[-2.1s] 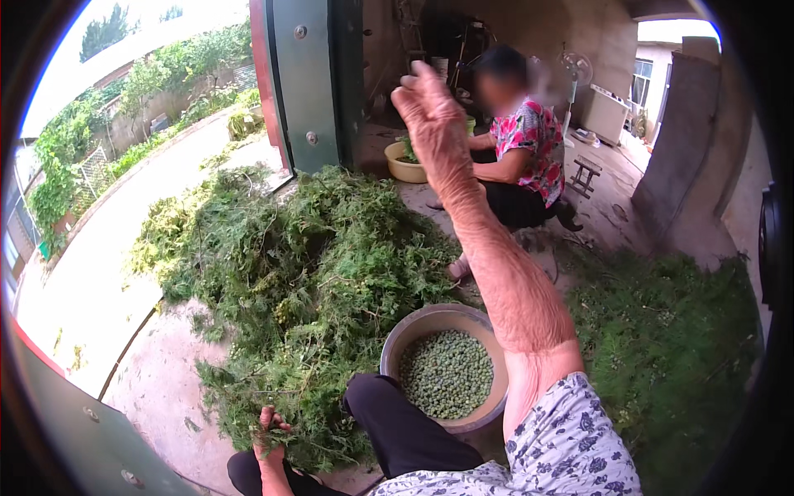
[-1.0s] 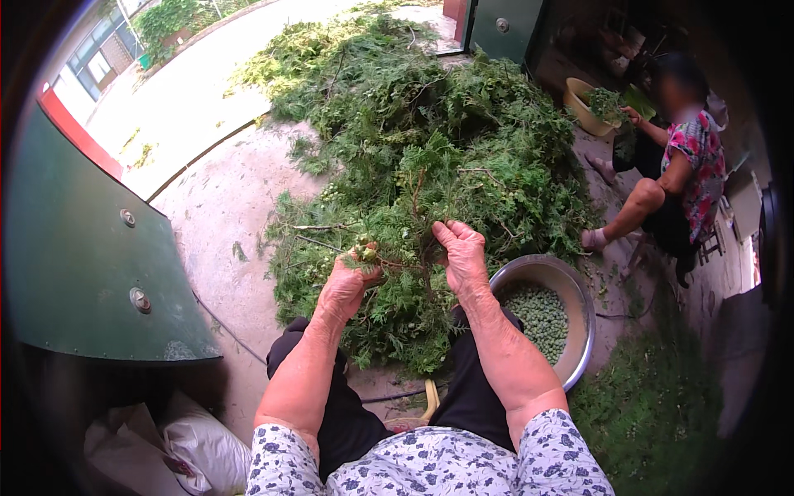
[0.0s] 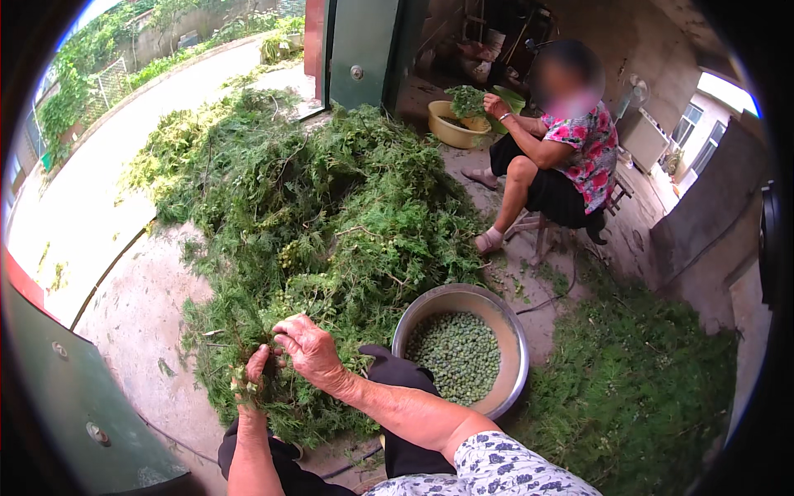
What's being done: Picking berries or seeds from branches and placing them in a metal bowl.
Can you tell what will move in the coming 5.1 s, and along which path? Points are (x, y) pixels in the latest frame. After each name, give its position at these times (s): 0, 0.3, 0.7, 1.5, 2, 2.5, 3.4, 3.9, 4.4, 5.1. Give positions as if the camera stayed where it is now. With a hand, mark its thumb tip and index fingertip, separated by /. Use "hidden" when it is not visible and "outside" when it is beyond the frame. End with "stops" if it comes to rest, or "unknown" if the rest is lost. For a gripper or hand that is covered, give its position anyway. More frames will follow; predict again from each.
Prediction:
leafy cypress branch: (248, 341) (258, 338) (271, 345) (269, 352) (251, 358) (253, 353) (249, 347) (252, 351) (243, 363) (254, 366)
left hand: (260, 345)/(271, 347) (271, 352)/(277, 352) (270, 340)/(270, 337) (286, 350)/(274, 345) (258, 348)/(268, 348) (259, 338)/(269, 343) (267, 345)/(273, 343) (269, 346)/(273, 340) (253, 338)/(261, 336) (240, 332)/(258, 333)
right hand: (281, 340)/(279, 326) (280, 341)/(281, 332) (294, 327)/(297, 336) (281, 337)/(279, 334) (287, 329)/(279, 322) (274, 338)/(269, 323) (282, 327)/(273, 332) (273, 325)/(274, 338) (262, 351)/(263, 338) (375, 286)/(370, 270)

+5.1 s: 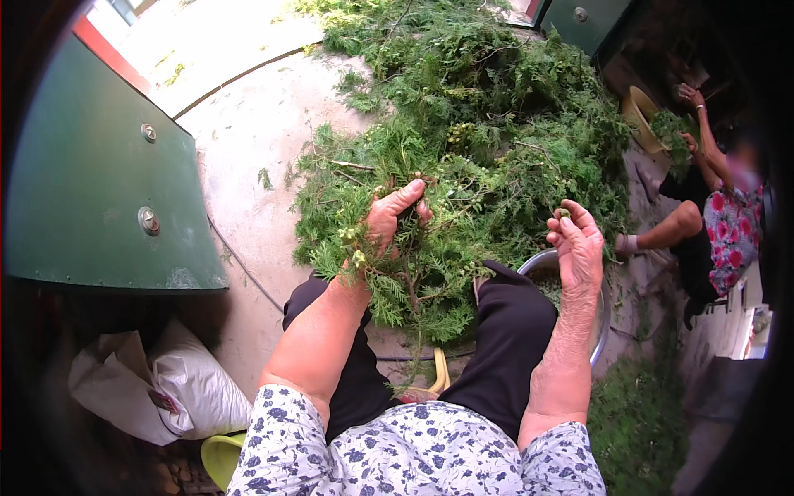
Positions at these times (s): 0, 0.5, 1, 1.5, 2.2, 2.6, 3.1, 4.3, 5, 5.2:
leafy cypress branch: (403, 223) (400, 229) (410, 230) (425, 237) (428, 233) (434, 241) (435, 243) (433, 243) (439, 236) (427, 244)
left hand: (414, 181)/(427, 192) (418, 179)/(420, 191) (427, 186)/(427, 182) (440, 201)/(446, 203) (434, 201)/(436, 201) (440, 210)/(439, 207) (444, 219)/(440, 217) (439, 220)/(440, 217) (433, 210)/(433, 214) (422, 201)/(421, 204)
right hand: (564, 218)/(565, 201) (552, 243)/(550, 234) (437, 220)/(426, 210) (460, 206)/(456, 193) (484, 190)/(476, 179) (449, 200)/(451, 189) (465, 194)/(457, 201) (482, 183)/(461, 195) (448, 205)/(443, 205) (481, 193)/(481, 194)

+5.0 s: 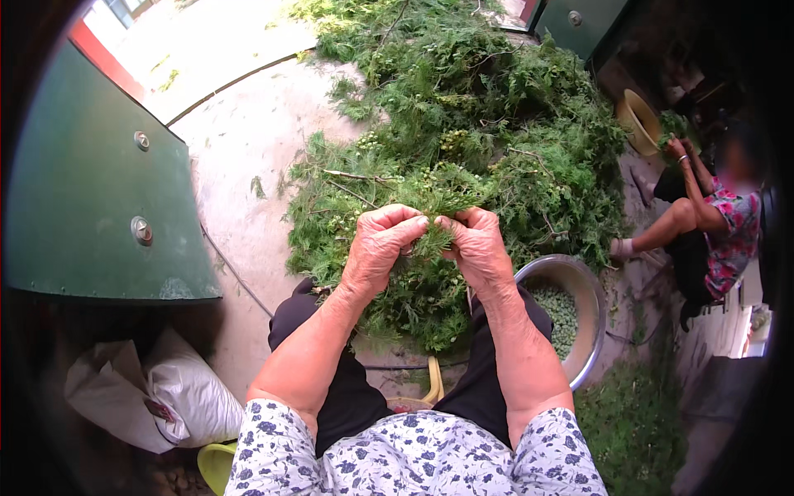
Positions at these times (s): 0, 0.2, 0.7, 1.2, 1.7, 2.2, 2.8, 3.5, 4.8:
leafy cypress branch: (429, 246) (417, 255) (393, 242) (389, 258) (412, 208) (438, 196) (463, 197) (473, 197) (471, 208)
left hand: (424, 220)/(424, 224) (412, 211)/(411, 214) (356, 167)/(355, 185) (344, 161)/(359, 172) (350, 173)/(331, 177) (388, 190)/(397, 220) (452, 254)/(454, 235) (439, 229)/(444, 231) (405, 185)/(418, 195)
right hand: (439, 215)/(434, 214) (472, 202)/(472, 202) (590, 322)/(595, 312) (428, 259)/(425, 239) (434, 217)/(422, 222) (471, 198)/(445, 203) (505, 176)/(483, 167) (519, 169)/(513, 188) (493, 189)/(476, 182)

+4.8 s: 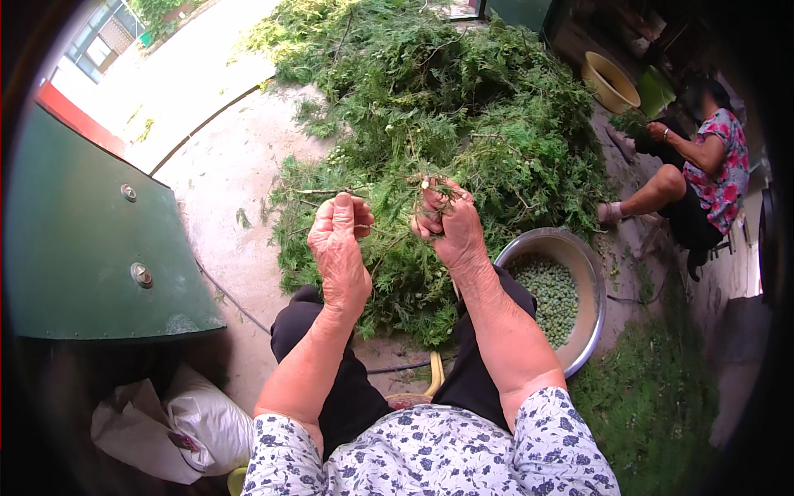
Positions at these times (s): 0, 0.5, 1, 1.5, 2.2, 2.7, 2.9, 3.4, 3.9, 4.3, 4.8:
leafy cypress branch: (416, 205) (356, 196) (316, 189) (323, 180) (339, 179) (330, 168) (336, 160) (340, 151) (322, 149) (324, 153) (244, 187)
left hand: (343, 197)/(360, 203) (336, 189)/(342, 189) (342, 207)/(309, 192) (344, 218)/(321, 195) (358, 222)/(349, 204) (344, 218)/(332, 202) (351, 223)/(339, 206) (349, 194)/(341, 177) (336, 203)/(324, 184) (345, 208)/(331, 188) (267, 191)/(253, 190)
right hand: (432, 181)/(417, 179) (394, 232)/(381, 235) (397, 211)/(397, 195) (383, 224)/(382, 209) (410, 200)/(406, 203) (556, 261)/(563, 252) (554, 266)/(561, 253) (380, 196)/(380, 186) (368, 164)/(374, 153) (354, 172)/(361, 158) (323, 226)/(325, 215)

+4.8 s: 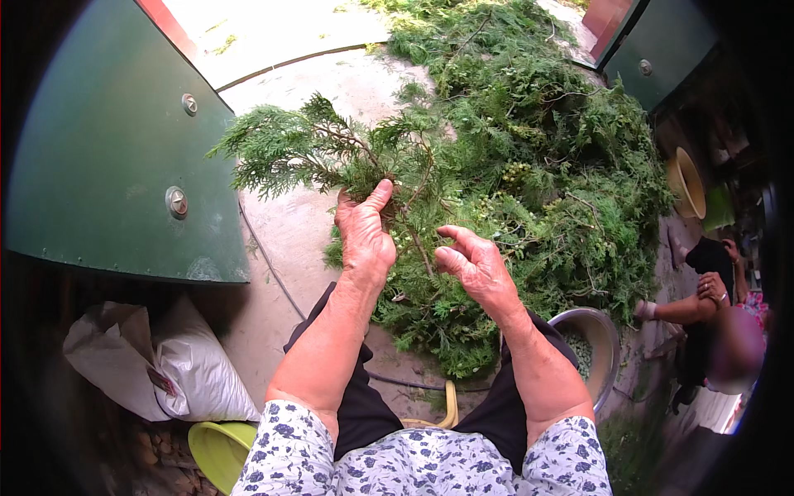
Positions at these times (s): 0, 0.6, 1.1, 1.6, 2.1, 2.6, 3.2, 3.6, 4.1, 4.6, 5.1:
leafy cypress branch: (360, 161) (389, 172) (402, 169) (421, 317) outside hidden hidden hidden hidden hidden hidden
cypress sprig with green berries: hidden hidden hidden (401, 241) (401, 241) (401, 241) (401, 254) (429, 154) (405, 202) (388, 207) (381, 200)
left hand: (389, 180)/(368, 169) (382, 177)/(390, 182) (323, 170)/(325, 168) (297, 186)/(306, 182) (260, 203)/(267, 197) (240, 205)/(247, 201) (258, 205)/(267, 201) (275, 197)/(283, 194) (311, 190)/(320, 185) (372, 221)/(369, 208) (376, 208)/(376, 197)
right hand: (440, 249)/(441, 233) (474, 220)/(469, 224) (495, 211)/(491, 215) (466, 322)/(474, 316) (470, 4)/(494, 3) (464, 215)/(462, 214) (416, 259)/(424, 257) (445, 140)/(447, 130) (433, 162)/(440, 155) (415, 185)/(415, 177) (413, 190)/(413, 185)

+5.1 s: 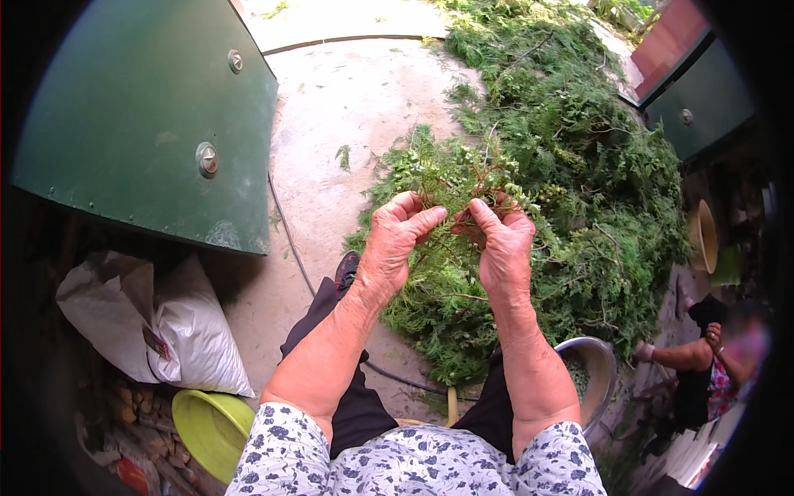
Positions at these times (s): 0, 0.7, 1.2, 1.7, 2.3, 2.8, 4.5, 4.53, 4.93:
cypress sprig with green berries: (455, 205) (464, 209) (461, 206) (452, 214) (463, 234) (482, 230) (430, 317) (430, 318) (474, 364)
left hand: (437, 209)/(437, 198) (437, 197)/(441, 190) (431, 206)/(437, 200) (424, 206)/(432, 197) (449, 214)/(453, 214) (448, 204)/(451, 206) (408, 284)/(411, 269) (410, 285)/(413, 270) (454, 341)/(465, 317)
right hand: (480, 200)/(479, 194) (492, 203)/(495, 197) (454, 217)/(461, 198) (459, 214)/(463, 209) (467, 227)/(475, 228) (515, 229)/(509, 220) (556, 396)/(559, 390) (557, 397)/(561, 391) (514, 353)/(516, 342)

